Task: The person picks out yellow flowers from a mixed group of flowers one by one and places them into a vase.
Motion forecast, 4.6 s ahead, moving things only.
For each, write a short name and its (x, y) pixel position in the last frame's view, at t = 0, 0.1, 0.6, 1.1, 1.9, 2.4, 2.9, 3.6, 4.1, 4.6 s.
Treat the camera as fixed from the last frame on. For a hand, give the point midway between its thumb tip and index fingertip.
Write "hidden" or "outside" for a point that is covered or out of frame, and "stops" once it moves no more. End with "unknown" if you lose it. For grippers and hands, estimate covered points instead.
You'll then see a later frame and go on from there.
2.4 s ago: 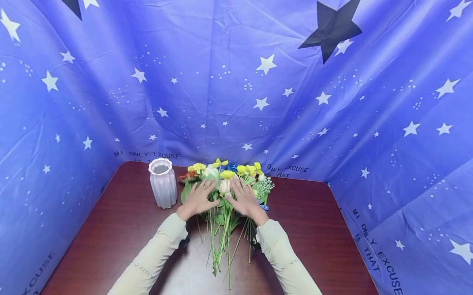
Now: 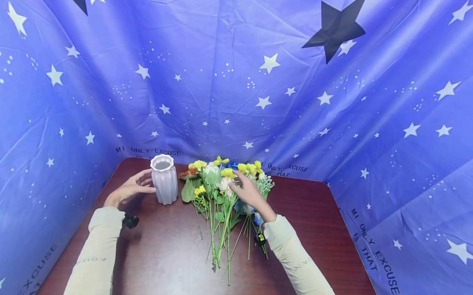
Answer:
right hand: (237, 177) (237, 179) (237, 189) (234, 195) (231, 197) (231, 198) (231, 199) (231, 197) (229, 194) (227, 194)

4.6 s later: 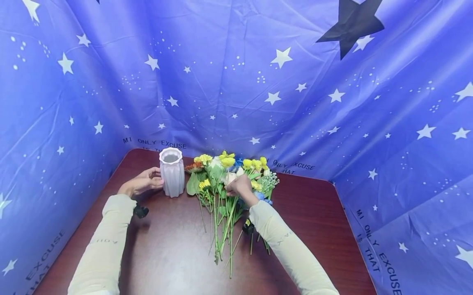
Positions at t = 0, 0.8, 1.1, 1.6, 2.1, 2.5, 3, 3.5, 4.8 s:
yellow poppy flower: (228, 162) (233, 149) (236, 139) (243, 117) (248, 93) (248, 81) (236, 81) (223, 88) (198, 111)
right hand: (232, 189) (236, 177) (239, 168) (243, 148) (241, 127) (237, 116) (227, 115) (214, 120) (193, 139)

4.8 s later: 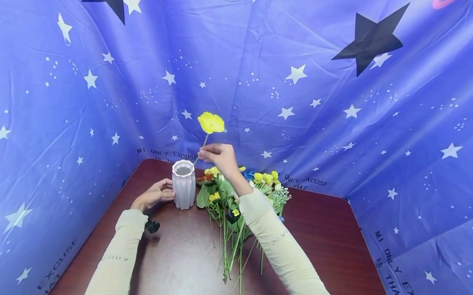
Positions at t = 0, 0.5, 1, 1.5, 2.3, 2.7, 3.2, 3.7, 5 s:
yellow poppy flower: (211, 124) (196, 132) (185, 138) (178, 140) (174, 140) (169, 145) (164, 151) (164, 158) (165, 157)
right hand: (205, 151) (196, 159) (191, 165) (188, 167) (187, 167) (184, 168) (182, 169) (183, 169) (210, 161)

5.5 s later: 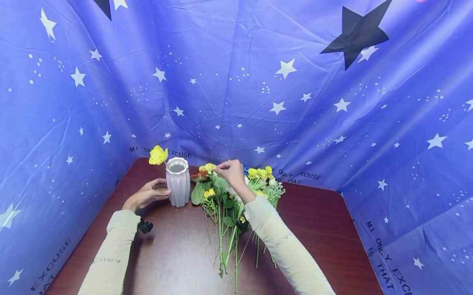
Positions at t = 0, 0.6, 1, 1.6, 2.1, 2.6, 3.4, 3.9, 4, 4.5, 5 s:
yellow carnation with leafy stem: (207, 168) (207, 168) (207, 168) (207, 168) (207, 168) (208, 168) (207, 168) (207, 168) (206, 168) (207, 167) (214, 161)
right hand: (221, 170) (229, 191) (227, 204) (226, 210) (225, 211) (225, 212) (228, 210) (228, 204) (227, 204) (221, 206) (220, 201)

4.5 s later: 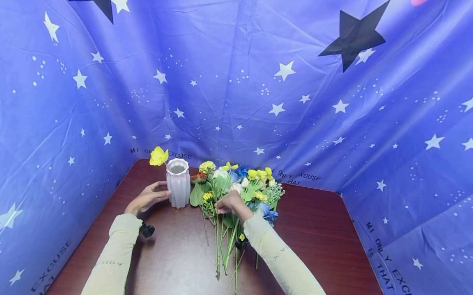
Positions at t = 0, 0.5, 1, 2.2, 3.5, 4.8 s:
yellow carnation with leafy stem: (207, 167) (214, 160) (214, 156) (202, 136) (218, 90) (225, 85)
right hand: (221, 207) (220, 202) (221, 197) (227, 185) (221, 158) (212, 148)

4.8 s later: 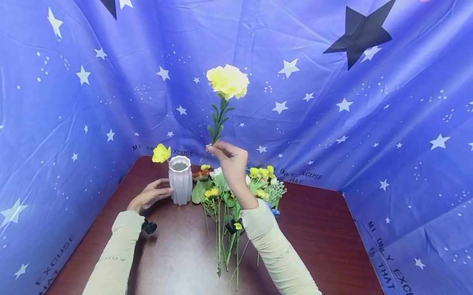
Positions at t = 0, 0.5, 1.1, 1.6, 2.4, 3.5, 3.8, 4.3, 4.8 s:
yellow carnation with leafy stem: (228, 83) (211, 86) (189, 97) (185, 100) (180, 111) (187, 108) (190, 107) (195, 116) (152, 120)
right hand: (215, 146) (206, 148) (195, 153) (193, 155) (192, 161) stops

